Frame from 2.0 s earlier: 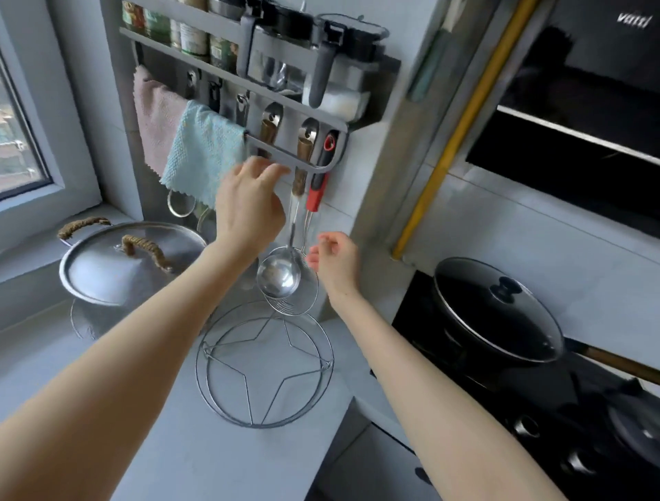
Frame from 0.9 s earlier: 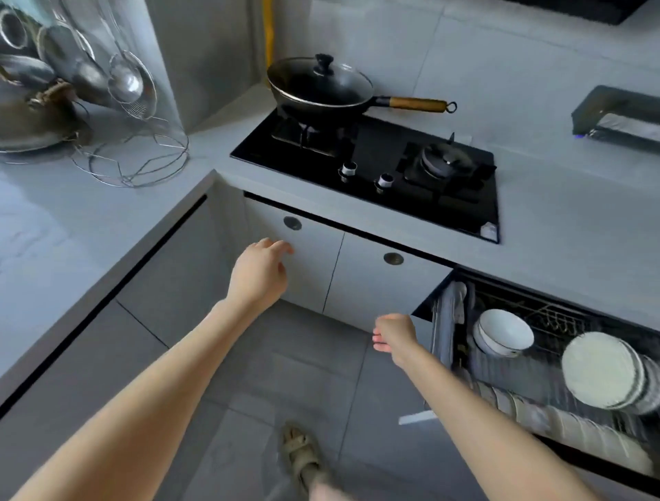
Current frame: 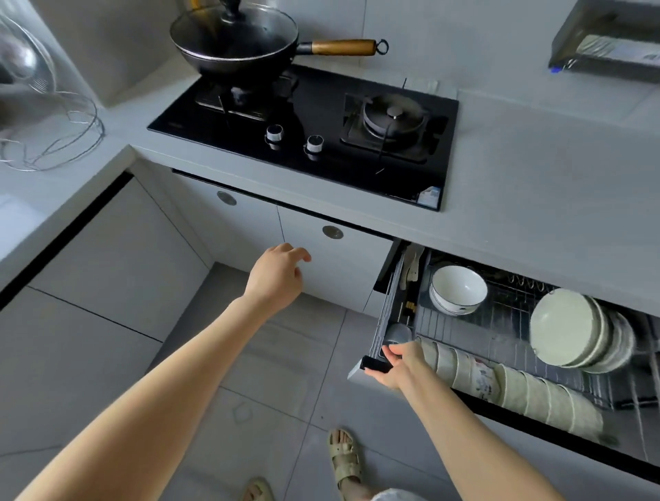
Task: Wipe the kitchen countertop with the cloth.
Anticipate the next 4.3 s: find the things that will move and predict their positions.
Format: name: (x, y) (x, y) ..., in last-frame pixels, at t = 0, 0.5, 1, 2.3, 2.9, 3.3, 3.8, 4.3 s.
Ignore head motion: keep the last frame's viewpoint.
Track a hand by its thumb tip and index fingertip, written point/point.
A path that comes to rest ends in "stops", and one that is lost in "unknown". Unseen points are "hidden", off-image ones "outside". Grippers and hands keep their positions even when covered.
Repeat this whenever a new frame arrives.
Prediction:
pull-out dish drawer: (510, 346) (472, 303) hidden hidden hidden hidden hidden hidden
left hand: (290, 262)/(307, 252) (217, 257)/(234, 243) outside outside outside outside outside outside
right hand: (381, 352)/(383, 348) (360, 276)/(352, 276) (56, 252)/(44, 256) outside outside outside outside outside

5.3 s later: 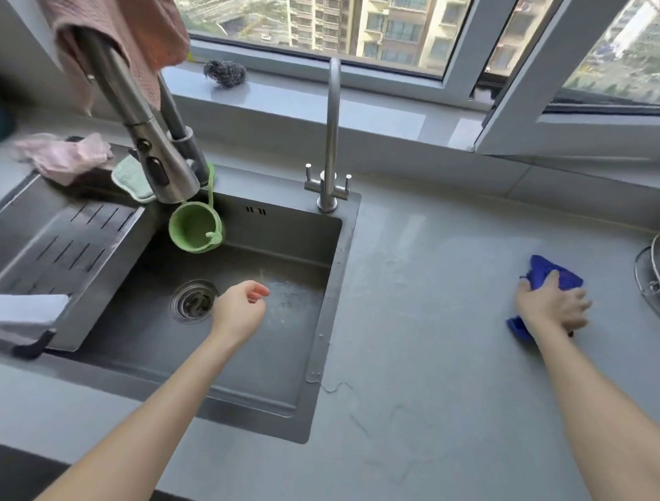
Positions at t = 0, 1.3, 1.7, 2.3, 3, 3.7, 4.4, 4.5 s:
dark blue cloth: (544, 291) (398, 383) (344, 328) (417, 302) (286, 307) (265, 296) (258, 303) (258, 306)
left hand: (256, 300)/(267, 293) (254, 295)/(271, 291) (214, 284)/(232, 278) (248, 277)/(264, 271) (266, 269)/(275, 268) (243, 223)/(275, 262) (281, 264)/(270, 270) (277, 261)/(270, 272)
right hand: (527, 283)/(556, 277) (374, 381)/(414, 366) (349, 316)/(369, 306) (392, 301)/(426, 288) (282, 283)/(262, 291) unknown

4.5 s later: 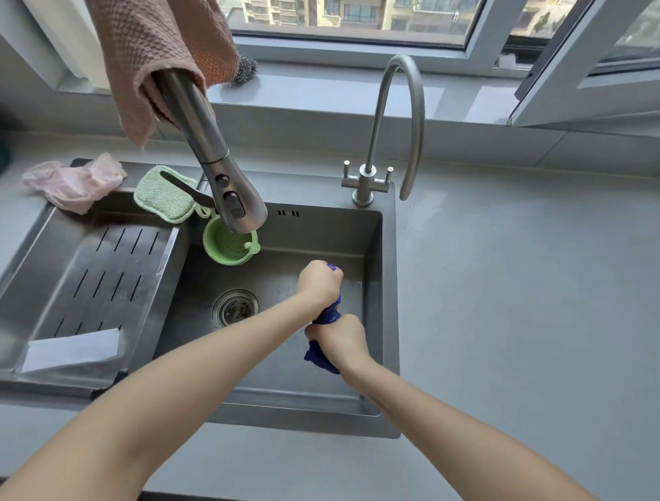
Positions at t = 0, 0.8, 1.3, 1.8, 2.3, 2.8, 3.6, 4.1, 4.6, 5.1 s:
dark blue cloth: (327, 315) (323, 293) (323, 311) (322, 312) (333, 307) (366, 337) (613, 381) (626, 267) (595, 215) (454, 206)
left hand: (334, 266)/(334, 279) (288, 229)/(351, 219) (346, 275)/(334, 273) (328, 281)/(333, 286) (325, 280)/(328, 282) (370, 302)/(380, 291) (546, 279)/(556, 273) (481, 218)/(493, 209) (382, 223)/(389, 212) (329, 261)/(333, 251)

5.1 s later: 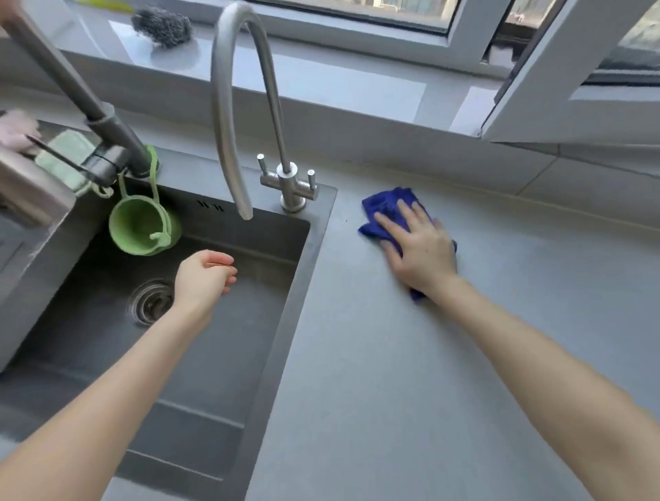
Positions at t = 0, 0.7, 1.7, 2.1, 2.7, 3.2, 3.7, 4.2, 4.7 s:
dark blue cloth: (400, 229) (399, 221) (265, 356) outside (253, 468) outside (271, 421) (484, 324) (551, 285)
left hand: (229, 272)/(233, 262) (210, 310)/(214, 301) (128, 441)/(153, 427) (127, 450)/(159, 434) (45, 465)/(81, 419) (181, 404)/(203, 378) (199, 350)/(219, 327) (282, 299)/(281, 280) (276, 243)/(288, 242)
right hand: (382, 237)/(380, 216) (371, 225)/(373, 207) (252, 370)/(241, 330) outside (258, 494)/(269, 437) outside/(411, 456) (249, 446)/(242, 411) (467, 314)/(478, 284) (537, 265)/(548, 243)

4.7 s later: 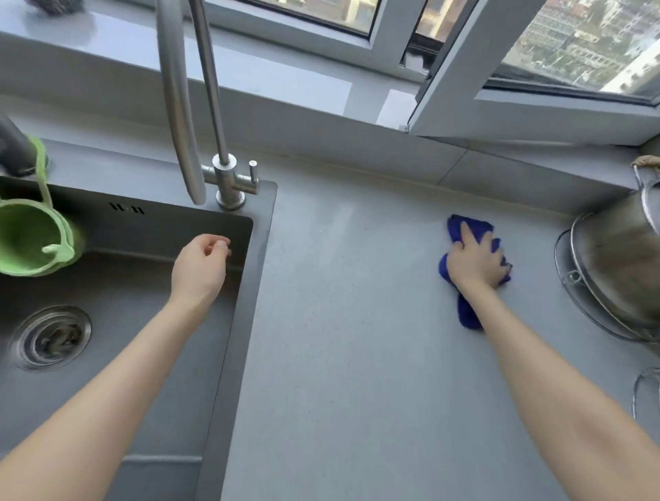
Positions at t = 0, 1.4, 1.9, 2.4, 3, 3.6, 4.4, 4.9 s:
dark blue cloth: (472, 258) outside (461, 475) (550, 338) (323, 262) (330, 297) (429, 246) (545, 205)
left hand: (219, 243)/(232, 241) (276, 458)/(302, 436) (276, 380)/(290, 351) (336, 292)/(345, 278) (275, 248)/(283, 237) (302, 272)/(292, 252) (413, 196)/(410, 197) (536, 119)/(488, 130)
right hand: (461, 243)/(466, 223) outside/(582, 485) (463, 495)/(444, 446) (535, 322)/(541, 298) (305, 275)/(292, 251) (354, 328)/(360, 270) (465, 167)/(464, 159) outside

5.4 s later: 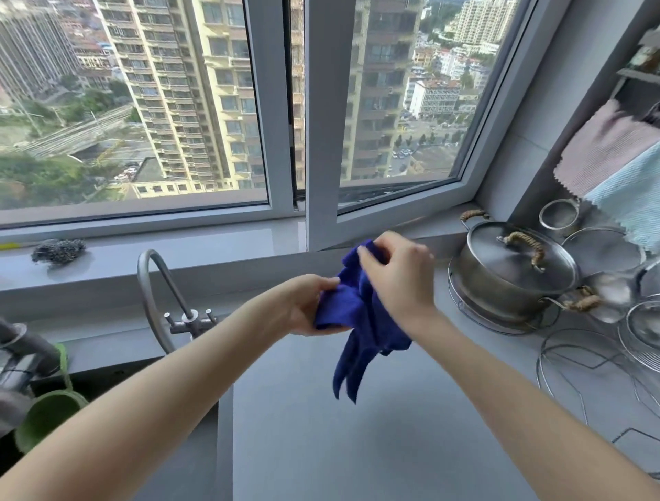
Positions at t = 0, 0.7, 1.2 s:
dark blue cloth: (362, 312) (292, 287) (285, 360)
left hand: (343, 281)/(349, 296) (278, 256)/(282, 240) (268, 342)/(284, 339)
right hand: (365, 246)/(373, 260) (304, 249)/(310, 249) (304, 361)/(317, 360)

